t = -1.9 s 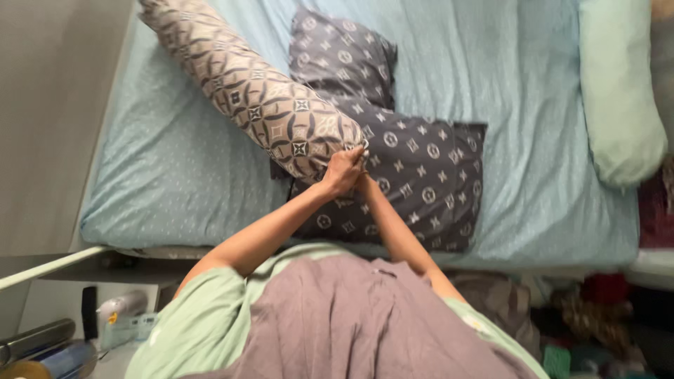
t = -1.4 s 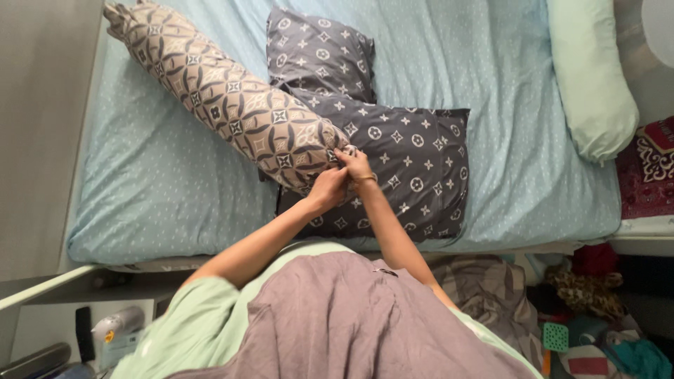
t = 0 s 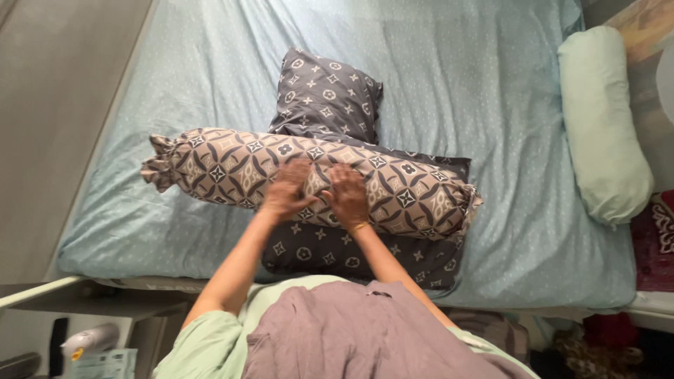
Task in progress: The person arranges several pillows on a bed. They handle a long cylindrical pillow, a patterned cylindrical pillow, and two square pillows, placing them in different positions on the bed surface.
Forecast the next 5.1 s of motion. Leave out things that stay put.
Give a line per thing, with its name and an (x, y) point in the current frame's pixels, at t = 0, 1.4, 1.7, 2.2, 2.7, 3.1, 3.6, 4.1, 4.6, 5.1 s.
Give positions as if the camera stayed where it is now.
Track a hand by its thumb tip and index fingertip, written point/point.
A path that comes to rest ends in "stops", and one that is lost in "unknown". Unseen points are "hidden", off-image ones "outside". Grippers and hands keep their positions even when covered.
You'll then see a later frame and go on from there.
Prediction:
beige patterned bolster pillow: (314, 181) (303, 202) (296, 205) (290, 219) (294, 217) (335, 193) (336, 199) (340, 207) (332, 211) (335, 217)
left hand: (310, 197)/(305, 162) (175, 174)/(176, 185) (207, 191)/(209, 197) (227, 210)/(201, 198) (286, 184)/(281, 181) (280, 176)/(278, 177) (338, 201)/(325, 169) (331, 210)/(326, 197) (328, 200)/(318, 202) (338, 209)/(330, 186)
right hand: (320, 189)/(332, 167) (342, 208)/(371, 176) (343, 196)/(369, 179) (338, 211)/(354, 218) (327, 189)/(344, 202) (365, 184)/(365, 184) (412, 217)/(419, 229) (338, 215)/(346, 190) (438, 213)/(450, 200) (365, 199)/(373, 184)

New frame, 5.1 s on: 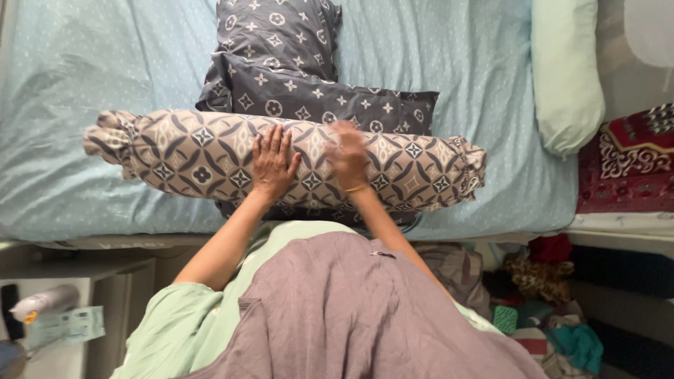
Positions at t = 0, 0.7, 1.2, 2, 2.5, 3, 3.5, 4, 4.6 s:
beige patterned bolster pillow: (295, 163) (284, 163) (286, 174) (290, 168) (304, 162) (299, 149) (300, 145) (298, 150) (295, 146)
left hand: (298, 155)/(287, 131) (178, 121)/(165, 112) (256, 148)/(256, 140) (106, 124)/(104, 133) (157, 134)/(148, 153) (148, 117)/(156, 127) (121, 110)/(131, 122) (107, 122)/(107, 129) (129, 135)/(136, 145)
right hand: (326, 142)/(333, 126) (386, 147)/(397, 139) (325, 155)/(334, 145) (472, 140)/(478, 153) (455, 171)/(454, 175) (448, 133)/(455, 144) (466, 140)/(470, 155) (502, 162)/(508, 165) (339, 135)/(350, 116)

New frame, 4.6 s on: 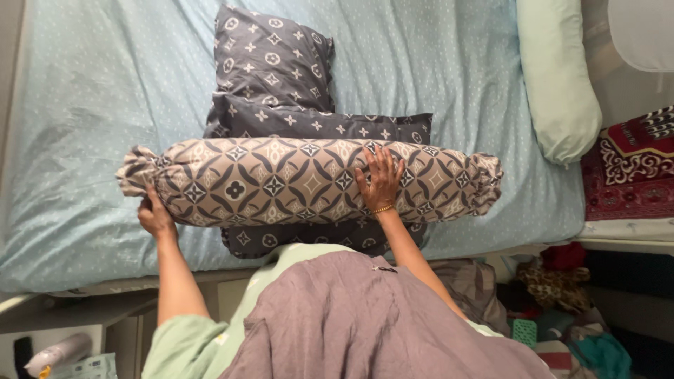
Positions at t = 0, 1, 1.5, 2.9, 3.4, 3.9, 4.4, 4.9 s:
beige patterned bolster pillow: (312, 181) (310, 180) (313, 184) (305, 190) (311, 202) (311, 206) (311, 213) (323, 155)
left hand: (148, 182)/(154, 190) (131, 196)/(123, 197) (312, 169)/(301, 146) (297, 172)/(287, 152) (225, 170)/(213, 161) (218, 172)/(214, 168) (219, 173)/(215, 176) (198, 149)/(196, 151)
right hand: (356, 170)/(366, 150) (362, 171)/(372, 152) (352, 165)/(358, 148) (347, 158)/(346, 148) (387, 173)/(396, 166) (400, 176)/(408, 179) (412, 173)/(415, 187) (457, 156)/(454, 176)

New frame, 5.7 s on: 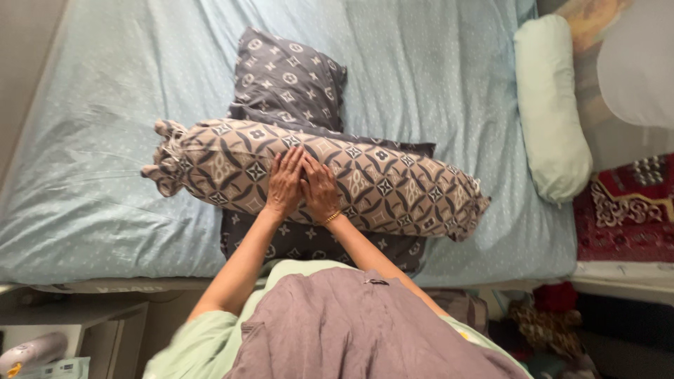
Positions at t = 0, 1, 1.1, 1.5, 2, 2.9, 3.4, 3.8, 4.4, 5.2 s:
beige patterned bolster pillow: (320, 177) (323, 184) (322, 180) (323, 189) (325, 207) (285, 216) (290, 226) (315, 226) (340, 199) (321, 196)
left hand: (303, 174)/(304, 153) (228, 144)/(222, 134) (271, 136)/(275, 117) (278, 151)/(267, 140) (205, 164)/(196, 156) (175, 166)/(170, 160) (183, 181)/(181, 174) (251, 188)/(248, 189) (274, 177)/(271, 178) (287, 172)/(282, 156)
right hand: (301, 180)/(303, 161) (394, 150)/(397, 141) (346, 145)/(342, 138) (376, 157)/(377, 159) (440, 191)/(450, 189) (373, 192)/(379, 193) (367, 197)/(375, 210) (401, 194)/(403, 206) (470, 189)/(463, 197) (294, 203)/(301, 181)

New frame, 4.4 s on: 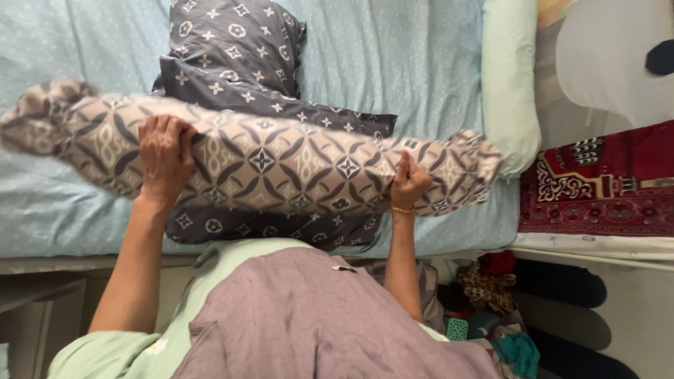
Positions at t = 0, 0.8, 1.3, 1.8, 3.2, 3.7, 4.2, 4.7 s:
beige patterned bolster pillow: (269, 160) (254, 158) (258, 158) (265, 161) (262, 168) (250, 161) (251, 160) (264, 173)
left hand: (191, 133)/(187, 134) (218, 130)/(213, 113) (224, 130)/(222, 113) (228, 129)/(226, 114) (232, 143)/(223, 133) (165, 135)/(157, 118) (183, 124)/(183, 114) (244, 152)/(237, 132)
right hand: (405, 154)/(400, 163) (219, 164)/(226, 140) (341, 154)/(353, 149) (238, 164)/(249, 142) (274, 181)/(281, 152) (271, 180)/(280, 151) (277, 178)/(290, 151) (277, 174)/(288, 149)

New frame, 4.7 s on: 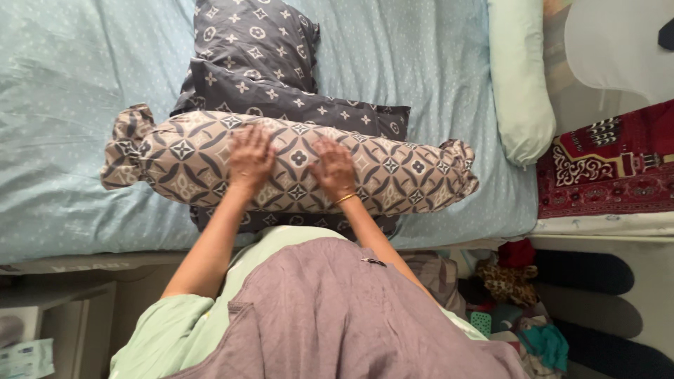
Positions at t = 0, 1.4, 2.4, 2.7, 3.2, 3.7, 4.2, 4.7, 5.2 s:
beige patterned bolster pillow: (295, 165) (290, 202) (303, 143) (298, 148) (302, 162) (305, 164) (305, 165) (297, 172) (294, 174)
left hand: (275, 146)/(268, 127) (239, 153)/(225, 152) (248, 114)/(236, 132) (256, 134)/(248, 135) (295, 143)/(293, 128) (291, 133)/(290, 120) (282, 135)/(281, 123) (182, 136)/(165, 126) (191, 189)/(172, 187)
right hand: (308, 165)/(317, 142) (374, 170)/(381, 167) (403, 140)/(408, 161) (372, 148)/(378, 150) (316, 156)/(324, 137) (429, 176)/(435, 165) (339, 195)/(350, 153) (357, 195)/(372, 152) (352, 193)/(371, 158)

